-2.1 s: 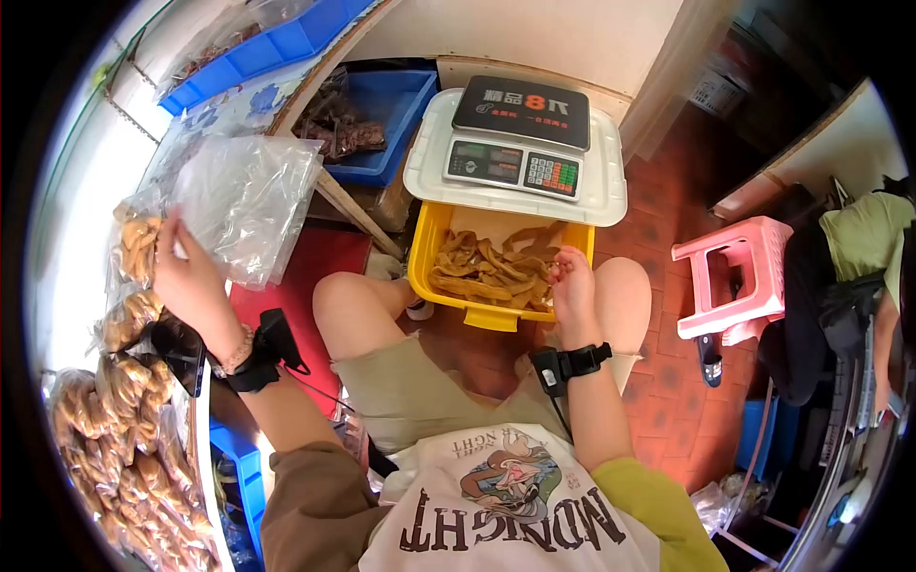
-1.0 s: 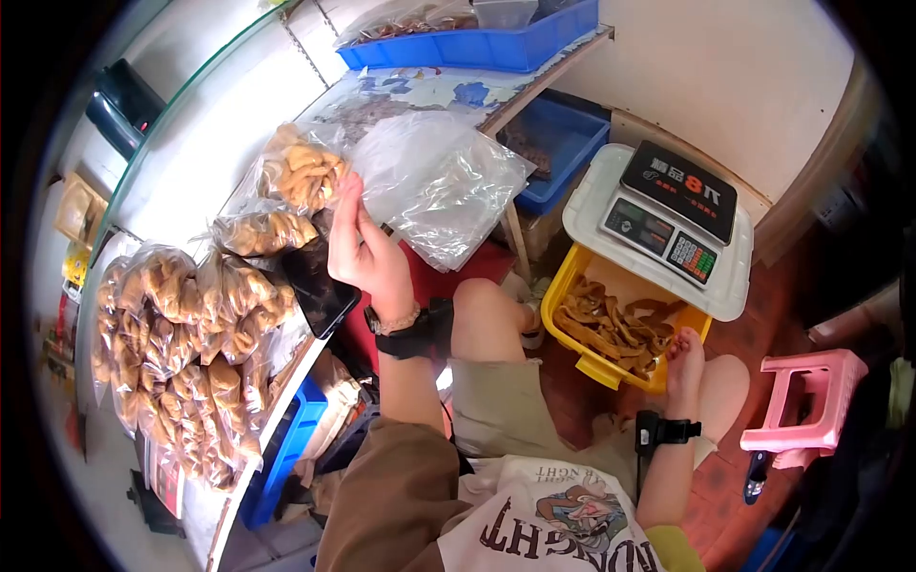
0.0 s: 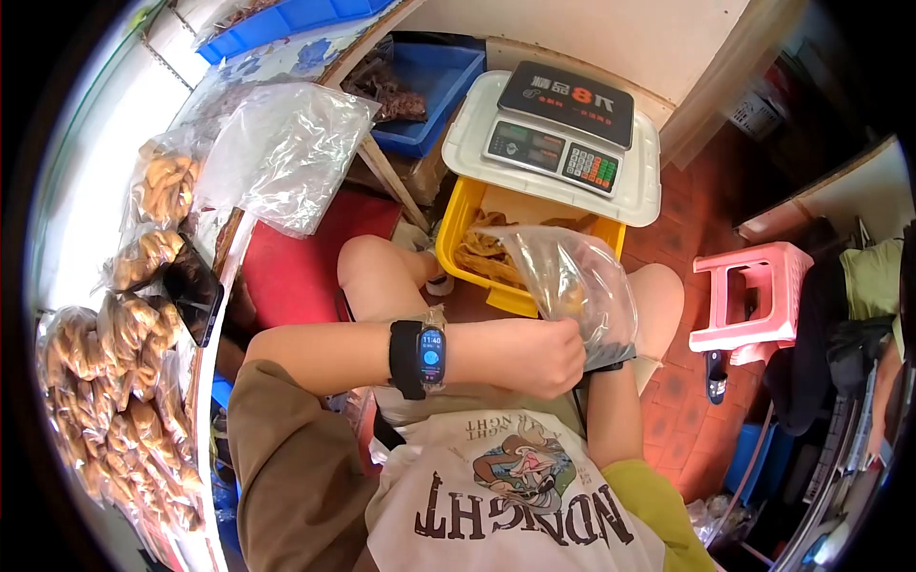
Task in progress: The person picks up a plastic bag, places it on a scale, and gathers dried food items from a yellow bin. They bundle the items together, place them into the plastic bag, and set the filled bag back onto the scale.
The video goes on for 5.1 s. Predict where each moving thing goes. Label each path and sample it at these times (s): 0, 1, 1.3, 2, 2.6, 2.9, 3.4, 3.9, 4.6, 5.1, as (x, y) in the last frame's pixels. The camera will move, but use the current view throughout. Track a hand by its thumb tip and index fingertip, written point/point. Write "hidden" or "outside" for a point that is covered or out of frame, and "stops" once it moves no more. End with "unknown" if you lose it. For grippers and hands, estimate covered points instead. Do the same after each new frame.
clear plastic zip bag: (572, 286) (481, 266) (488, 261) (539, 262) (557, 67) (590, 72) (580, 101) (551, 116) stops
left hand: (546, 361)/(556, 347) (409, 233)/(408, 222) (400, 232)/(394, 221) (527, 281)/(524, 256) (516, 52)/(510, 48) (563, 80)/(569, 72) (554, 124)/(559, 100) (457, 252)/(473, 240) (468, 198)/(474, 186) (470, 186)/(481, 181)
right hand: (587, 248)/(574, 240) (559, 270)/(544, 244) (567, 248)/(565, 231) (559, 244)/(572, 238) (592, 232)/(595, 223) (590, 231)/(591, 224) (588, 228)/(587, 224) (574, 252)/(569, 253) (534, 199)/(533, 196) (495, 271)/(499, 264)

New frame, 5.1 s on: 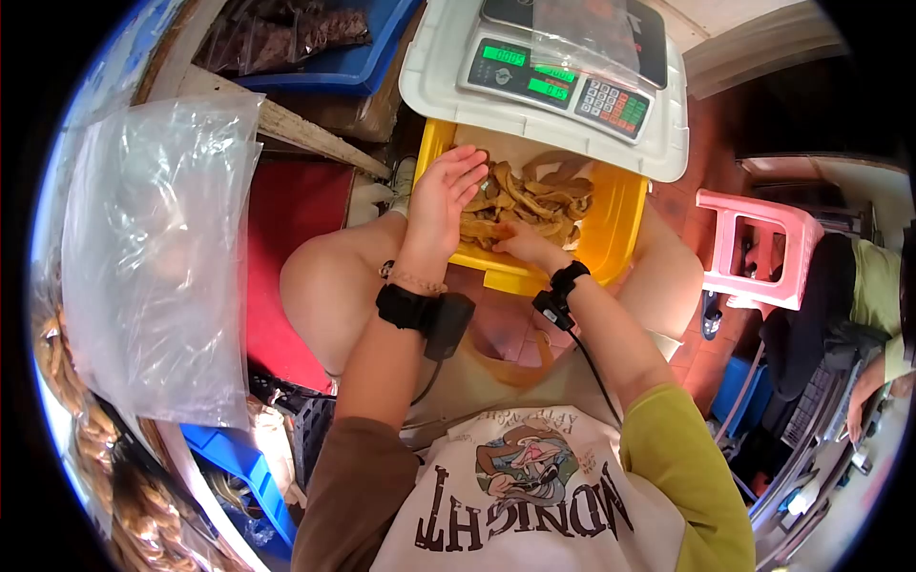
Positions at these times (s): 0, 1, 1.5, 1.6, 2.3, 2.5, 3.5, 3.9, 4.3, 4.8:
bundle of yellow-brown dried food strips: (484, 229) (477, 203) (428, 190) (419, 190) (429, 194) (418, 196) (437, 190) (438, 194) (434, 181) (458, 199)
left hand: (457, 158)/(472, 144) (467, 163)/(469, 165) (415, 160)/(418, 155) (403, 162)/(404, 159) (399, 156)/(403, 162) (386, 152)/(401, 156) (425, 148)/(423, 151) (426, 160)/(409, 156) (422, 148)/(413, 146) (457, 161)/(448, 155)
right hand: (489, 240)/(490, 225) (500, 235)/(503, 235) (495, 241)/(495, 233) (488, 240)/(489, 232) (493, 242)/(496, 239) (498, 229)/(494, 229) (512, 224)/(516, 217) (548, 208)/(562, 186) (535, 206)/(550, 180) (559, 208)/(557, 187)

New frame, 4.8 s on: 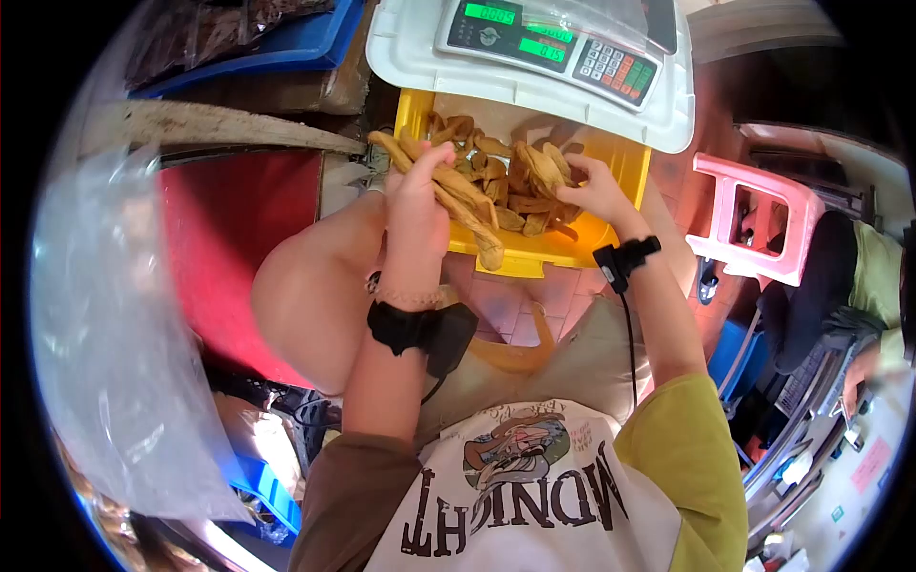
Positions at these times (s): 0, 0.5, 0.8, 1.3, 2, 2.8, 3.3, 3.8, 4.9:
bundle of yellow-brown dried food strips: (444, 186) (502, 215) (488, 201) (465, 172) (543, 194) (531, 200) (458, 182) (429, 189) (436, 198)
left hand: (440, 142)/(428, 134) (437, 129)/(464, 131) (444, 140)/(454, 122) (400, 120)/(428, 105) (544, 180)/(524, 140) (571, 257)/(549, 160) (395, 124)/(420, 114) (376, 147)/(386, 132) (386, 138)/(409, 129)
right hand: (558, 185)/(555, 160) (573, 259)/(569, 221) (573, 247)/(574, 219) (574, 205)/(573, 191) (634, 177)/(604, 163) (562, 161)/(609, 119) (511, 212)/(513, 166) (556, 218)/(547, 194) (514, 220)/(501, 174)

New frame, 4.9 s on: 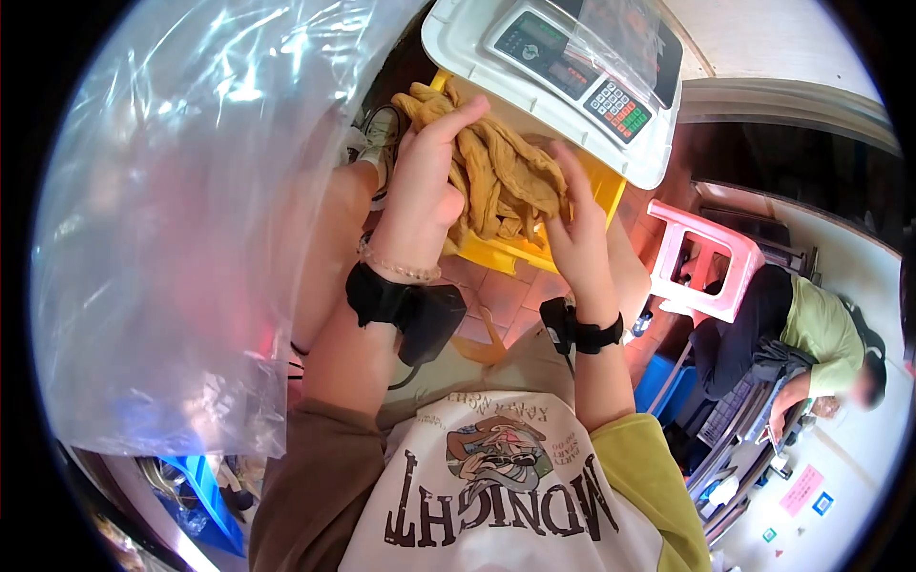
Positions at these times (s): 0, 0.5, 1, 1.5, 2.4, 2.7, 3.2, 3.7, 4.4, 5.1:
bundle of yellow-brown dried food strips: (487, 160) (512, 180) (566, 206) (653, 301) (600, 324) (632, 335) (644, 341) (611, 339) (583, 418) (594, 401)
left hand: (471, 94)/(483, 96) (547, 147)/(546, 129) (581, 211)/(571, 167) (664, 301)/(672, 242) (641, 274)/(642, 222) (674, 292)/(680, 224) (649, 331)/(657, 288) (625, 330)/(622, 290) (512, 455)/(523, 419) (589, 394)/(572, 351)
right hand: (543, 198)/(545, 157) (519, 224)/(555, 152) (598, 219)/(584, 181) (646, 331)/(692, 278) (724, 339)/(725, 320) (724, 357)/(731, 309) (659, 355)/(661, 316) (617, 344)/(625, 314) (570, 443)/(599, 405) (619, 401)/(647, 385)

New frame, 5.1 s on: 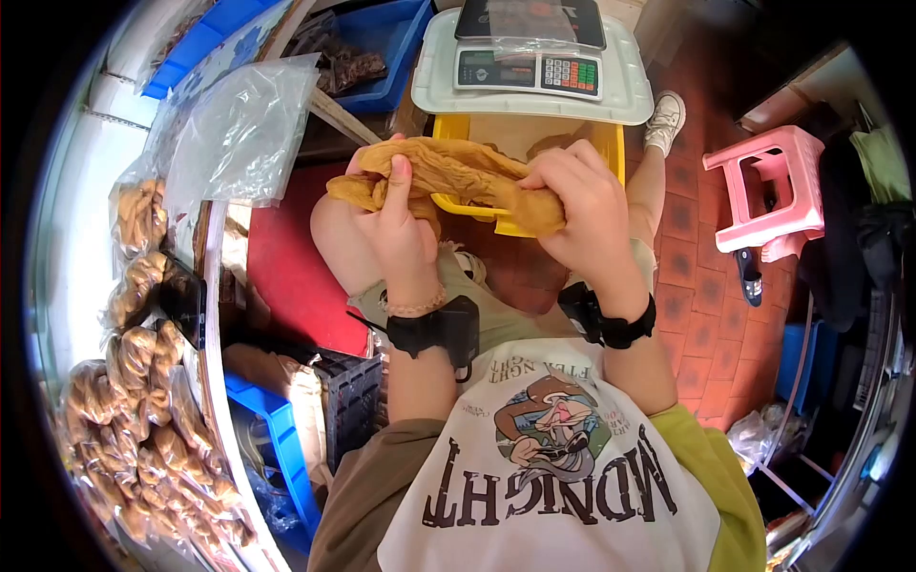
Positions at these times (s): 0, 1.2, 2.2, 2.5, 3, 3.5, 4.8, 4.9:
bundle of yellow-brown dried food strips: (447, 179) (451, 171) (488, 189) (498, 187) (470, 194) (440, 184) (539, 200) (538, 201)
left hand: (400, 153)/(379, 137) (425, 119)/(407, 108) (510, 223)/(489, 168) (520, 189)/(499, 138) (382, 148)/(403, 113) (374, 173)/(373, 121) (653, 242)/(650, 234) (650, 242)/(648, 234)
right hand: (518, 200)/(532, 172) (572, 166)/(545, 168) (540, 190)/(533, 148) (551, 191)/(539, 145) (554, 198)/(564, 171) (549, 215)/(545, 198) (590, 210)/(593, 187) (592, 209)/(595, 186)

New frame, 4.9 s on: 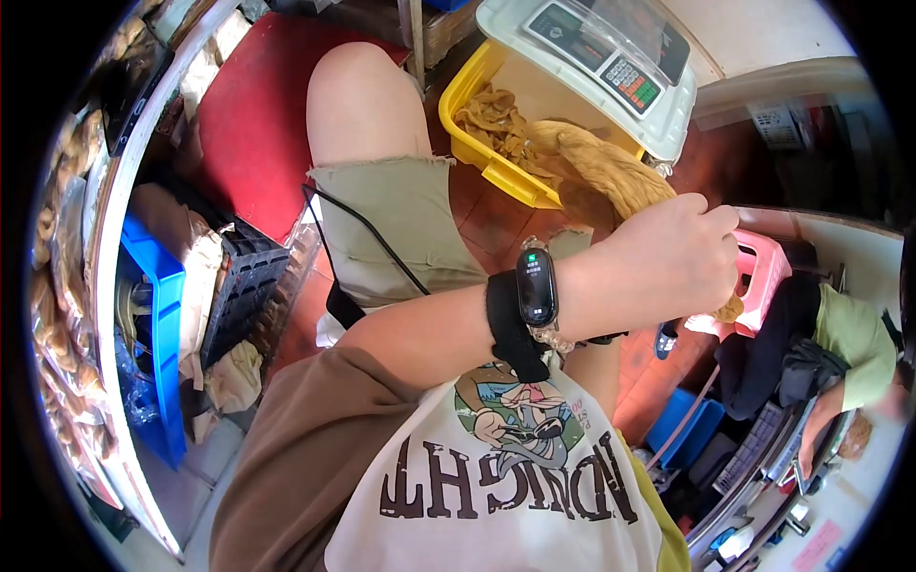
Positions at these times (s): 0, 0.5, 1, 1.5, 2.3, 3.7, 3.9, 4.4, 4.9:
bundle of yellow-brown dried food strips: (613, 174) (612, 185) (548, 79) (512, 67) (587, 104) (641, 127) (649, 141) (690, 194) (652, 157)
left hand: (696, 272)/(698, 264) (687, 290)/(688, 279) (550, 28)/outside outside (634, 92)/(613, 42) (621, 81)/(647, 47) (647, 99)/(649, 54) (640, 95)/(626, 60) (648, 115)/(658, 95)
right hand: (623, 209)/(634, 191) (622, 210)/(633, 193) (581, 180)/(598, 160) (562, 179)/(576, 154) (552, 150)/(580, 112) (612, 147)/(650, 142) (665, 160)/(666, 143) (697, 244)/(682, 161) (643, 219)/(651, 146)

